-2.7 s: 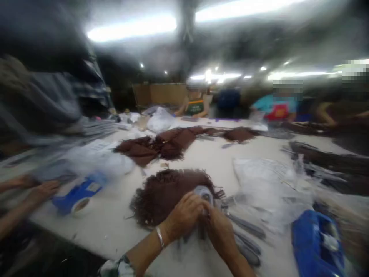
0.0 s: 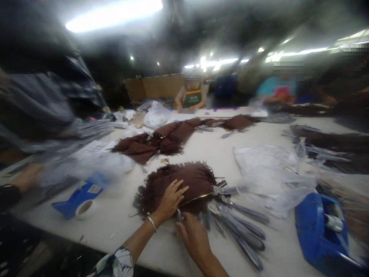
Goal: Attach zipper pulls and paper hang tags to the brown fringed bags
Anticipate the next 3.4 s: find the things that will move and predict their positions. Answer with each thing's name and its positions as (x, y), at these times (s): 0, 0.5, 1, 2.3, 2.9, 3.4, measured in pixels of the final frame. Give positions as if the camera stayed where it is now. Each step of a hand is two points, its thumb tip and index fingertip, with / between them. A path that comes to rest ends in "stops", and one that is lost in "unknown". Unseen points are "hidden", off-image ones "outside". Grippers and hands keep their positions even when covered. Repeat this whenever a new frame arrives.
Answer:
left hand: (183, 197)/(188, 188) (181, 198)/(187, 188) (180, 197)/(186, 189) (179, 196)/(186, 188) (182, 202)/(187, 189) (171, 197)/(183, 192)
right hand: (183, 223)/(182, 218) (180, 215)/(181, 220) (179, 213)/(181, 217) (188, 204)/(186, 207) (220, 194)/(215, 198) (223, 197)/(219, 197)

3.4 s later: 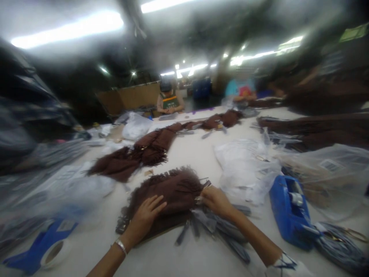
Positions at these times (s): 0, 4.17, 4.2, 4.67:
bunch of brown paper hang tags: hidden outside outside (265, 222)
left hand: (154, 213)/(166, 205) (210, 217)/(223, 219) (210, 217)/(223, 219) (232, 226)/(236, 225)
right hand: (204, 199)/(202, 201) outside outside (277, 230)/(263, 221)

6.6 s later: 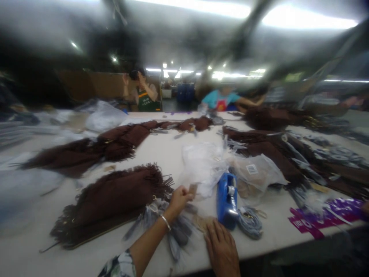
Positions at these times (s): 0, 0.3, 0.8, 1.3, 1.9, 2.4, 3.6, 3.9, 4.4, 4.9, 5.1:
brown paper hang tag with string: (193, 189) (170, 184) (180, 206) (182, 198) hidden hidden hidden hidden hidden hidden hidden
left hand: (194, 195)/(188, 196) (172, 188)/(170, 189) (175, 204)/(180, 209) (165, 235)/(167, 234) (157, 216)/(156, 224) (157, 204)/(160, 201) (140, 188)/(141, 194) (140, 188)/(141, 193) (140, 188)/(141, 193) (146, 186)/(149, 189) (143, 195)/(145, 191)
right hand: (207, 236)/(209, 224) (207, 236)/(208, 225) (181, 195)/(182, 192) (183, 191)/(185, 189) (156, 215)/(155, 216) (166, 190)/(169, 195) (159, 189)/(159, 194) (156, 191)/(156, 195) (154, 191)/(154, 195) (151, 194)/(148, 196) (152, 193)/(150, 196)

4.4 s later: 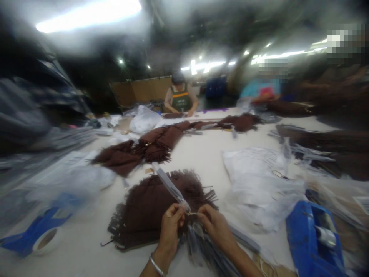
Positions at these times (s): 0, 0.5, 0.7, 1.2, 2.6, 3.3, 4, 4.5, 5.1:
brown paper hang tag with string: hidden hidden hidden hidden hidden hidden (192, 226) (168, 228) hidden
left hand: (184, 206)/(184, 212) (190, 205)/(193, 209) (187, 215)/(189, 210) (184, 217)/(185, 222) (199, 215)/(196, 219) (195, 222)/(200, 218) (199, 233)/(197, 215) (165, 234)/(169, 218) (163, 231)/(164, 205)
right hand: (201, 214)/(200, 219) (197, 216)/(193, 217) (198, 215)/(194, 217) (205, 225)/(202, 224) (204, 213)/(202, 219) unknown

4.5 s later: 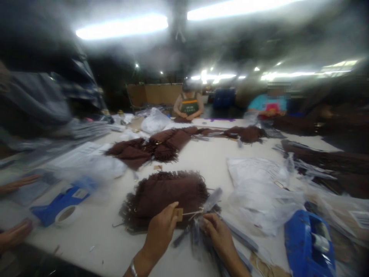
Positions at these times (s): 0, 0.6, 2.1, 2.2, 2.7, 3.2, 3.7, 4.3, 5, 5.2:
brown fringed bag: (166, 197) (169, 198) (107, 204) stops
left hand: (176, 218)/(180, 206) (172, 219)/(175, 196) (167, 183)/(167, 182) (168, 187)/(166, 185) (171, 180)/(170, 176) (179, 182)/(177, 179) (180, 183)/(179, 179) (198, 226)/(203, 219) (193, 224)/(196, 208) (186, 220)/(195, 208)
right hand: (206, 220)/(203, 220) (190, 201)/(191, 189) (176, 215)/(175, 202) (180, 211)/(178, 200) (180, 213)/(181, 200) (171, 227)/(176, 203) (182, 229)/(184, 209) (219, 237)/(218, 237) (222, 231)/(221, 233) (223, 231)/(221, 233)

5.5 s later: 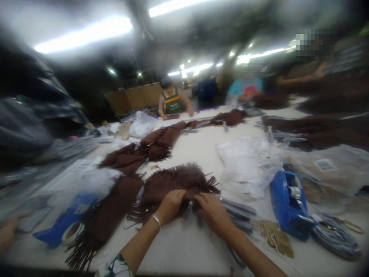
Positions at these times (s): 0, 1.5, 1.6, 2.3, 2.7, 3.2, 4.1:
left hand: (180, 200)/(187, 192) (189, 198)/(196, 191) (188, 198)/(196, 191) (189, 210)/(193, 193) (183, 197)/(187, 194) (179, 188)/(181, 188) (184, 196)/(192, 193)
right hand: (204, 209)/(197, 196) (202, 211)/(204, 212) (204, 211)/(205, 212) (195, 212)/(193, 206) (198, 194)/(198, 194) (190, 203)/(188, 201) (196, 201)/(196, 197)

